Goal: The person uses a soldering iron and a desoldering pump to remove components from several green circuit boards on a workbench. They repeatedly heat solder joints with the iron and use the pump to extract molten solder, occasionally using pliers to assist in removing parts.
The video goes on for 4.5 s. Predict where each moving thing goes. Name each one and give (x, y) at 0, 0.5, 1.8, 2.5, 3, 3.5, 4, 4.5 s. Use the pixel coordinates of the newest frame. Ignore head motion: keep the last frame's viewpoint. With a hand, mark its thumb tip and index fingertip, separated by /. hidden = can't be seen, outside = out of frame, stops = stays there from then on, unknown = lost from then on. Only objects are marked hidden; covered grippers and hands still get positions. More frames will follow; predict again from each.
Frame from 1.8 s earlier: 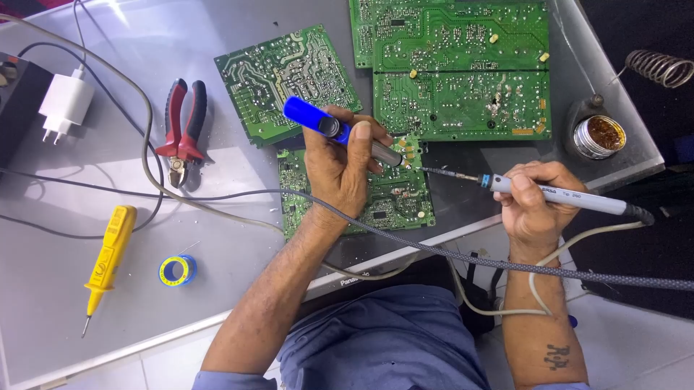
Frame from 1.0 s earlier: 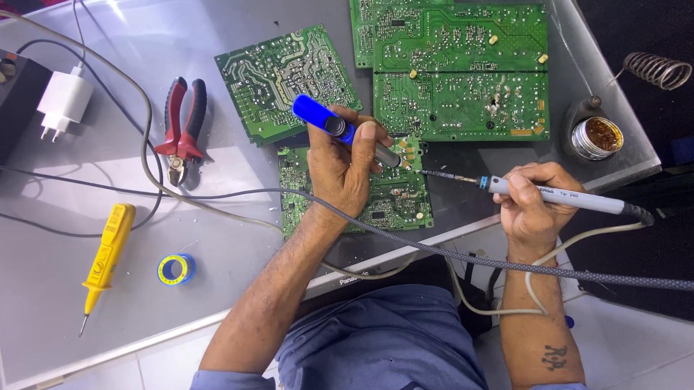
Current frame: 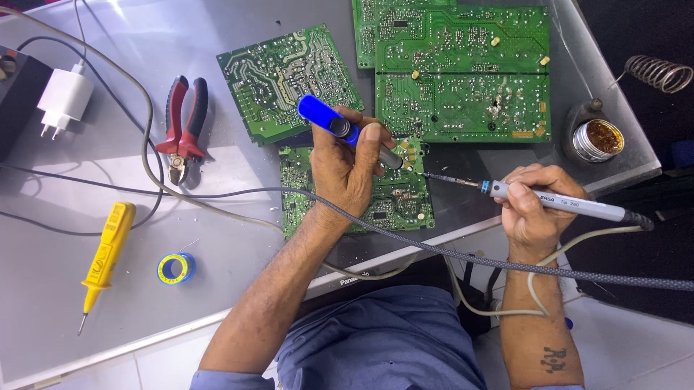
blue and silver desoldering pump: (349, 132) (350, 133) (263, 141) (253, 183) (155, 123) outside outside (181, 46)
rectangular green circuit board with orange patches: (359, 188) (359, 188) (359, 188) (353, 198) (279, 71) outside (245, 0) (271, 40)
left hand: (373, 129)/(359, 119) (372, 129)/(359, 119) (293, 148)/(259, 150) (297, 179)/(278, 175) (190, 91)/(164, 90) outside outside (211, 35)/(200, 31)
right hand: (513, 185)/(516, 185) (510, 185)/(515, 184) (557, 183)/(541, 185) (558, 183)/(532, 178) (550, 178)/(546, 192) (547, 184)/(528, 181) (553, 181)/(527, 175) (547, 184)/(548, 196)

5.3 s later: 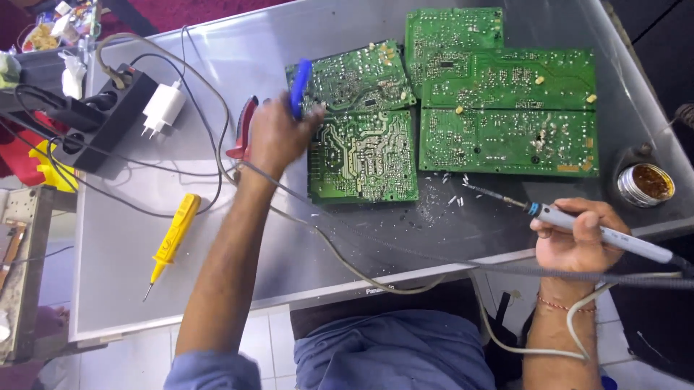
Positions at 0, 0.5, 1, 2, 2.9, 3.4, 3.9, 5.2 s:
grey soldering iron: (573, 222) (573, 222) (572, 221) (568, 218) (592, 223) (644, 202) (605, 249) (621, 193)
blue and silver desoldering pump: (293, 114) (299, 159) (299, 174) (279, 228) (239, 124) (226, 236) (458, 301) (331, 259)
square green circuit board with silver traces: (362, 156) (370, 156) (374, 175) (384, 191) stops
red and black cutting pliers: (244, 135) (244, 135) (244, 135) (244, 135) (252, 138) (282, 210) (504, 276) (511, 211)
left hand: (323, 109)/(306, 118) (340, 158)/(309, 160) (341, 181)/(319, 166) (297, 234)/(283, 234) (262, 150)/(236, 139) (287, 259)/(283, 226) (478, 295)/(476, 262) (357, 256)/(346, 214)
right hand: (585, 214)/(564, 211) (574, 210)/(560, 207) (575, 209)/(559, 207) (579, 210)/(565, 208) (651, 242)/(608, 198) (679, 221)/(659, 192) (621, 314)/(621, 243) (609, 177)/(625, 180)

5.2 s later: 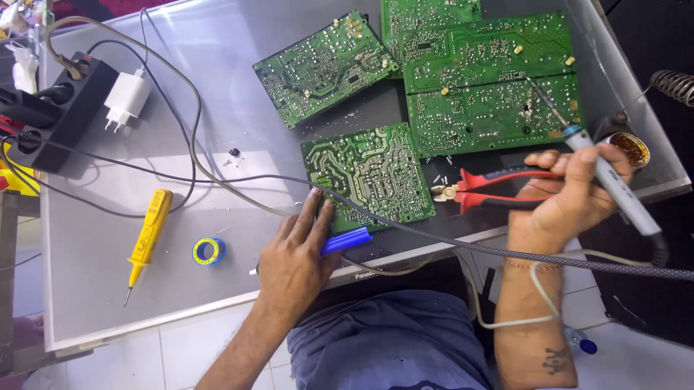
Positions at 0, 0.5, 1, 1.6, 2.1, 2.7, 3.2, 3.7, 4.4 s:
grey soldering iron: (599, 165) (536, 166) (520, 160) (529, 162) (563, 206) (513, 182) (510, 180) (509, 180) (517, 200)
blue and silver desoldering pump: (317, 249) (311, 250) (313, 250) (312, 258) (324, 267) (287, 178) (303, 178) (305, 194) (297, 192)
red and black cutting pliers: (493, 190) (457, 188) stops
left hand: (343, 245)/(329, 202) (336, 238)/(323, 203) (335, 242)/(326, 206) (323, 257)/(328, 207) (323, 267)/(347, 216) (313, 151)/(332, 148) (332, 175)/(326, 158) (328, 203)/(330, 192) (334, 195)/(307, 219)
right hand: (587, 149)/(602, 151) (507, 158)/(534, 148) (475, 165)/(522, 138) (491, 165)/(533, 141) (606, 222)/(564, 194) (513, 173)/(498, 174) (510, 171)/(497, 173) (507, 172)/(498, 172) (509, 190)/(511, 192)

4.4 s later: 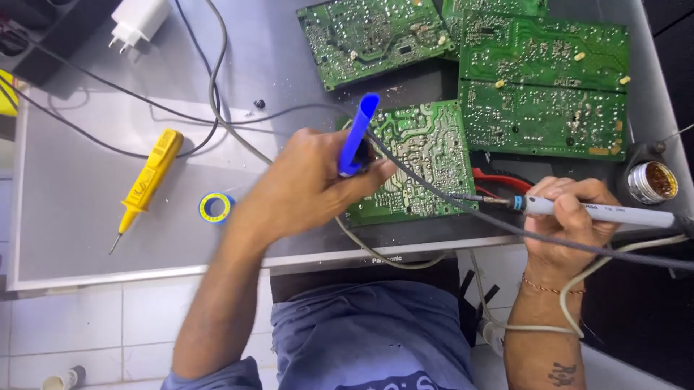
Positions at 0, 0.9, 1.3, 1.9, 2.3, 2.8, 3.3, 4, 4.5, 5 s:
grey soldering iron: (566, 209) (564, 225) (552, 212) (548, 220) (547, 225) (543, 229) (523, 261) (532, 240) (537, 225) (534, 229)
blue and silver desoldering pump: (351, 157) (333, 176) (333, 177) (337, 181) (338, 185) (339, 188) (342, 193) (344, 192) stops
left hand: (394, 169)/(356, 189) (374, 164)/(373, 170) (374, 167)/(376, 171) (377, 171)/(381, 177) (381, 172)/(384, 176) (382, 174)/(385, 178) (384, 177)/(388, 182) stops
right hand: (560, 197)/(560, 200) (557, 211)/(555, 215) (540, 200)/(543, 205) (538, 209)/(541, 213) (535, 215)/(539, 221) (530, 221)/(536, 224) (505, 245)/(510, 238) (524, 222)/(526, 237) (534, 202)/(538, 241) (529, 215)/(525, 224)

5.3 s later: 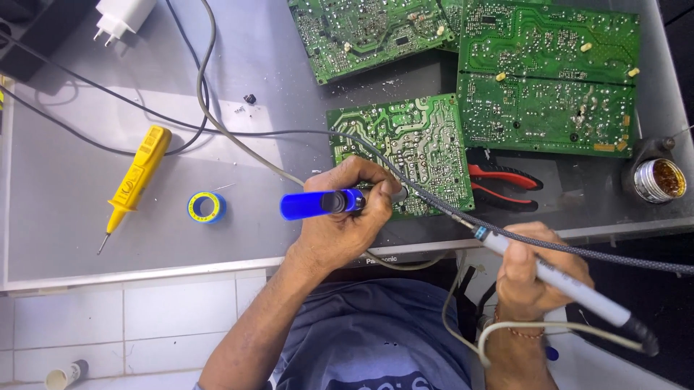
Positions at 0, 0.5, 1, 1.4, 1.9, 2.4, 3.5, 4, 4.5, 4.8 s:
grey soldering iron: (529, 260) (519, 267) (507, 277) (526, 269) (511, 288) (527, 265) (527, 265) (527, 260) (533, 254) (535, 254)
blue and silver desoldering pump: (346, 200) (346, 203) (349, 209) (348, 197) (351, 201) (318, 199) (342, 201) (342, 202) (345, 200) (351, 203)
left hand: (387, 185)/(391, 190) (385, 188)/(391, 190) (392, 190)/(395, 193) (388, 184)/(390, 189) (392, 188)/(391, 193) (360, 204)/(341, 183) (378, 194)/(375, 182) (376, 197)/(373, 185) (381, 195)/(380, 183) (386, 197)/(385, 186)
right hand: (518, 244)/(520, 242) (511, 253)/(511, 248) (502, 265)/(501, 255) (516, 250)/(510, 244) (495, 265)/(494, 259) (513, 238)/(507, 246) (508, 238)/(506, 246) (515, 235)/(511, 244) (513, 229)/(512, 235) (514, 229)/(513, 235)

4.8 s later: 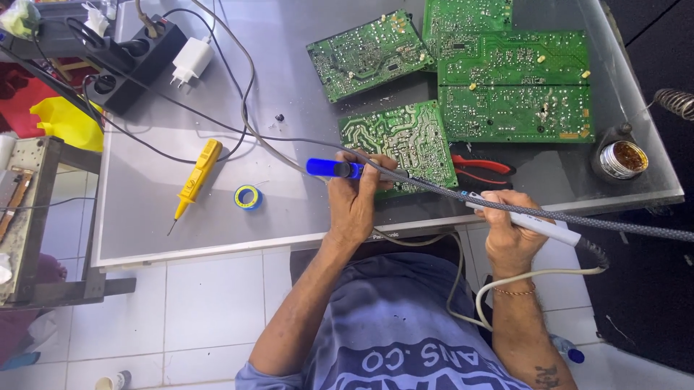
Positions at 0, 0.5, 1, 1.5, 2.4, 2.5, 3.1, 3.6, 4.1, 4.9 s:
grey soldering iron: (505, 214) (504, 215) (504, 215) (502, 217) (486, 240) (481, 242) (480, 246) (479, 246) (494, 231) (501, 222)
blue and silver desoldering pump: (352, 171) (342, 169) (343, 178) (346, 179) (354, 183) stops
left hand: (376, 162)/(378, 161) (357, 159)/(364, 159) (359, 168)/(362, 165) (367, 171)/(368, 166) (375, 176)/(373, 169) (376, 177)/(373, 170) stops
right hand: (487, 196)/(487, 201) (489, 196)/(488, 198) (487, 198)/(487, 200) (483, 201)/(484, 206) (468, 215)/(468, 216) (462, 220)/(465, 221) (460, 224)/(463, 224) (460, 223)/(461, 221) (481, 215)/(477, 213) (486, 208)/(482, 211)

